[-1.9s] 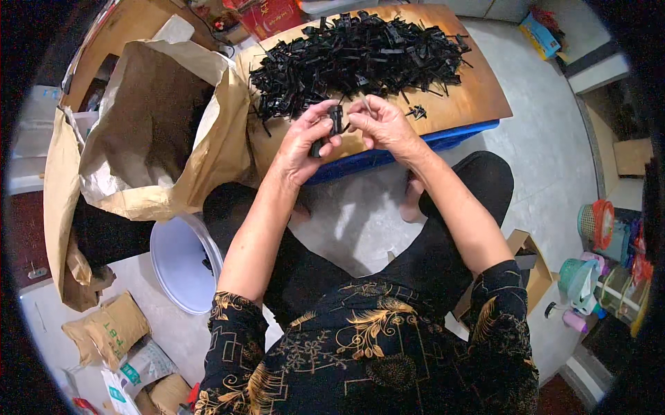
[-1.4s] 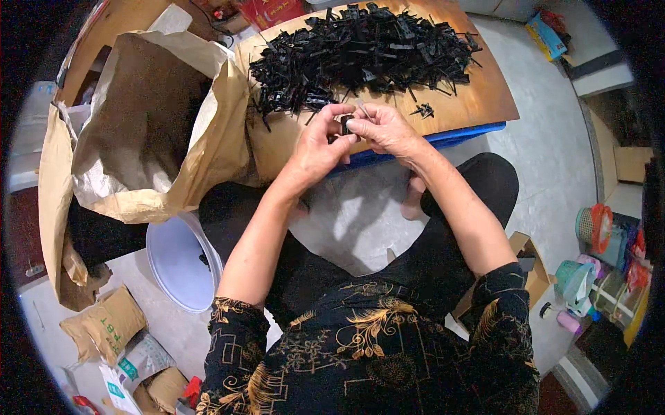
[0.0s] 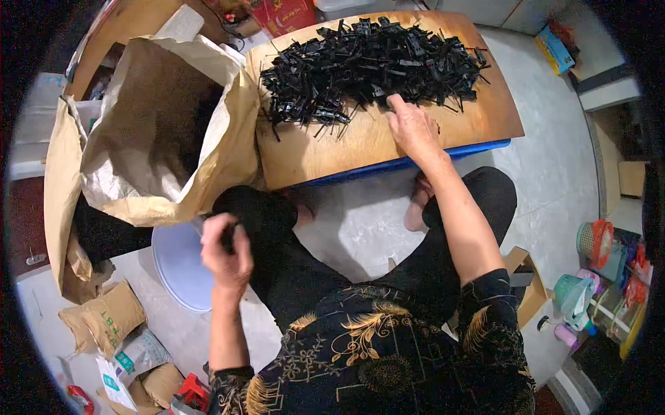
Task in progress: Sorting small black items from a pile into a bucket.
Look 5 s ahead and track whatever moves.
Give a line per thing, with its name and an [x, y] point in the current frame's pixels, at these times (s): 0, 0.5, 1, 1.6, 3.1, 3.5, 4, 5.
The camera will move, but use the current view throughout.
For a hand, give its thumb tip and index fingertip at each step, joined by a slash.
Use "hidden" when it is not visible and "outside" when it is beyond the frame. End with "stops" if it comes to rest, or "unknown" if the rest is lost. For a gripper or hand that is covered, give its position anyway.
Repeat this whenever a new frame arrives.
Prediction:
small metal blade: [354, 120] [381, 122] [371, 151] [357, 128] [376, 118] [373, 124] [353, 126] [393, 117]
black plastic part: [387, 102] [390, 106] [350, 131] [331, 121] [343, 131] [357, 147] [346, 127] [334, 115]
left hand: [236, 228]/[229, 216] [262, 215]/[249, 183] [330, 123]/[352, 118] [349, 131]/[339, 110] [340, 129]/[347, 111] [359, 150]/[368, 127] [348, 136]/[351, 115] [340, 124]/[337, 103]
right hand: [394, 114]/[394, 102] [384, 127]/[381, 122] [366, 163]/[357, 167] [361, 130]/[354, 138] [361, 130]/[359, 129] [360, 142]/[350, 137] [360, 128]/[347, 131] [365, 123]/[369, 118]

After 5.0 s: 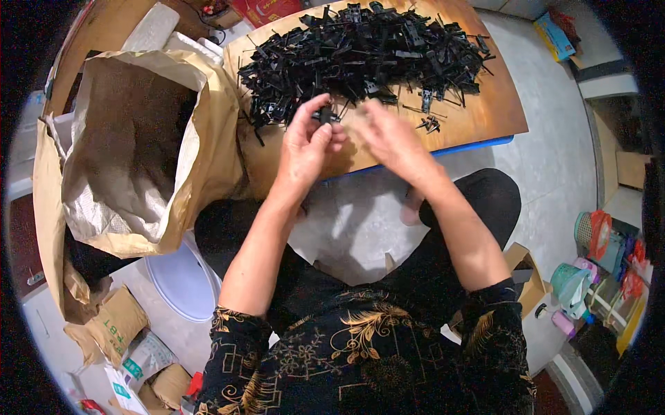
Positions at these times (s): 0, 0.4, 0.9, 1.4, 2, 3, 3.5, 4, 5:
small metal blade: [391, 113] [404, 110] [384, 126] [359, 149] [346, 143] [359, 123] [376, 130] [364, 130] [351, 129]
black plastic part: [326, 115] [328, 152] hidden hidden hidden [318, 154] [326, 180] hidden hidden
black plastic part: [386, 98] [387, 100] [355, 144] [342, 143] [338, 142] [327, 125] [351, 153] [351, 151] [346, 125]
left hand: [333, 126]/[329, 100] [332, 122]/[333, 129] [370, 156]/[346, 110] [355, 153]/[343, 125] [354, 153]/[343, 134] [330, 120]/[324, 102] [350, 150]/[362, 129] [356, 159]/[361, 134] [348, 137]/[347, 115]
right hand: [360, 123]/[365, 116] [402, 116]/[412, 119] [379, 145]/[389, 156] [360, 143]/[367, 159] [351, 144]/[358, 158] [359, 126]/[355, 128] [361, 142]/[356, 138] [354, 143]/[349, 142] [353, 130]/[341, 126]

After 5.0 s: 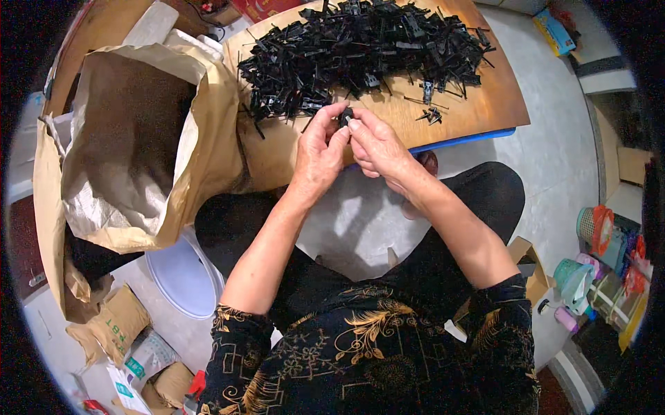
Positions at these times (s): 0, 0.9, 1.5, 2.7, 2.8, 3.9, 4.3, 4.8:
small metal blade: [350, 120] [385, 107] [407, 100] [347, 125] [347, 125] [367, 115] [365, 122] [358, 120]
black plastic part: [345, 116] [202, 238] hidden hidden hidden hidden hidden hidden
black plastic part: [428, 92] [428, 92] [398, 90] [337, 123] [337, 123] [329, 121] [346, 145] [348, 129]
left hand: [347, 128]/[346, 107] [209, 241]/[195, 219] [316, 201]/[295, 152] [351, 137]/[340, 117] [351, 137]/[340, 117] [324, 117]/[326, 98] [346, 144]/[360, 122] [350, 142]/[354, 114]
right hand: [353, 121]/[340, 118] [439, 108]/[441, 96] [403, 105]/[404, 111] [352, 128]/[354, 139] [352, 128]/[354, 139] [356, 120]/[351, 120] [355, 129]/[344, 126] [354, 121]/[348, 123]

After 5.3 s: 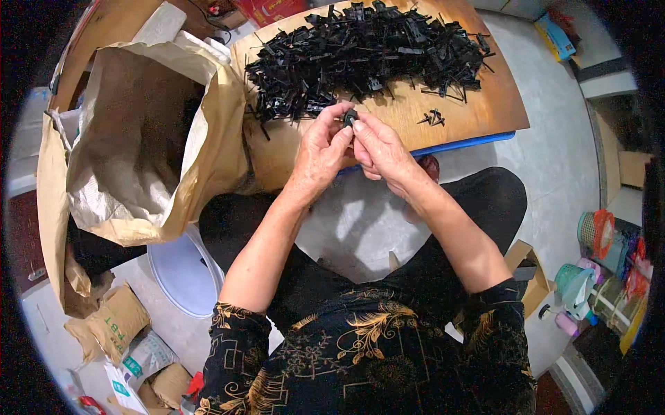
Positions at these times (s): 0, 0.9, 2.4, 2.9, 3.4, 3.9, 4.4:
small metal blade: [353, 121] hidden [373, 118] [361, 127] [352, 115] [383, 106] [384, 119]
black plastic part: [349, 117] [344, 121] hidden hidden hidden [336, 154] hidden
black plastic part: hidden hidden [340, 119] [354, 126] [345, 118] [348, 119] [365, 139]
left hand: [350, 130]/[352, 108] [349, 117]/[352, 103] [360, 123]/[350, 108] [370, 135]/[360, 122] [353, 124]/[344, 106] [349, 117]/[352, 93] [372, 144]/[377, 122]
right hand: [357, 123]/[346, 127] [440, 99]/[444, 90] [375, 126]/[374, 129] [368, 130]/[369, 136] [357, 120]/[359, 120] [369, 117]/[365, 115] [368, 128]/[361, 126]

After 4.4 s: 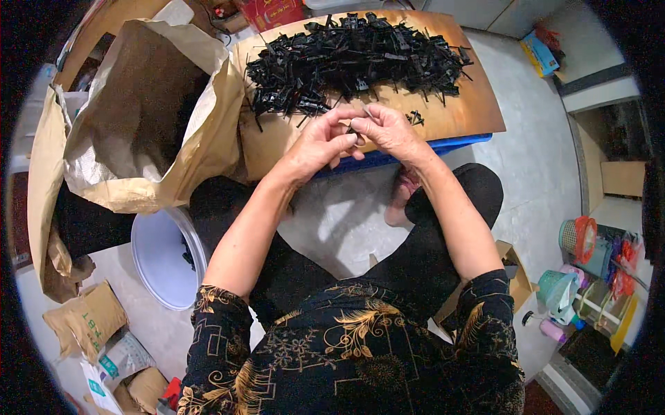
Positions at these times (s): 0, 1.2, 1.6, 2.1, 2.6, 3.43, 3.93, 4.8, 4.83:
small metal blade: [369, 113] [346, 115] [336, 110] [426, 97] [429, 86] [357, 99] [340, 102] [341, 94] [345, 92]
black plastic part: [351, 131] [341, 116] [331, 109] [172, 237] hidden hidden hidden hidden hidden
black plastic part: hidden hidden hidden hidden [440, 85] [326, 95] [329, 103] [318, 89] [318, 88]
left hand: [357, 135]/[363, 117] [343, 122]/[344, 104] [335, 119]/[335, 100] [170, 242]/[165, 224] [207, 213]/[202, 189] [327, 89]/[331, 81] [346, 112]/[335, 97] [336, 98]/[327, 81] [332, 97]/[326, 80]
right hand: [354, 120]/[348, 120] [348, 112]/[340, 111] [338, 113]/[328, 111] [413, 94]/[421, 95] [420, 88]/[422, 96] [352, 103]/[347, 105] [346, 102]/[343, 112] [342, 93]/[339, 96] [345, 93]/[342, 96]

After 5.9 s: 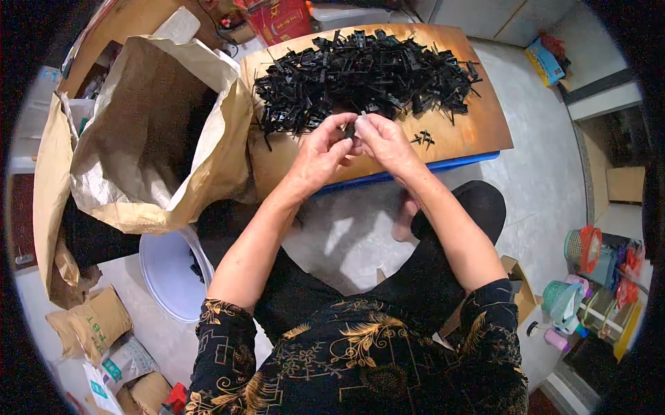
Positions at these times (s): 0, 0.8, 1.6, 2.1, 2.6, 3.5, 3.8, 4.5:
small metal blade: [363, 116] [351, 123] [385, 123] [401, 124] [373, 139] [359, 134] [353, 131] [380, 116]
black plastic part: [349, 131] [347, 121] [323, 118] [332, 157] [336, 166] hidden hidden [331, 156]
black plastic part: hidden hidden hidden [388, 120] [357, 137] [351, 134] [347, 134] [343, 123]
left hand: [357, 146]/[359, 122] [350, 131]/[353, 111] [328, 116]/[328, 106] [338, 135]/[340, 135] [350, 128]/[357, 129] [362, 146]/[354, 125] [357, 144]/[347, 125] [345, 120]/[347, 106]
right hand: [356, 125]/[349, 129] [354, 123]/[345, 119] [395, 135]/[405, 130] [395, 128]/[402, 128] [375, 148]/[374, 144] [363, 136]/[362, 141] [357, 137]/[356, 140] [368, 122]/[363, 124]

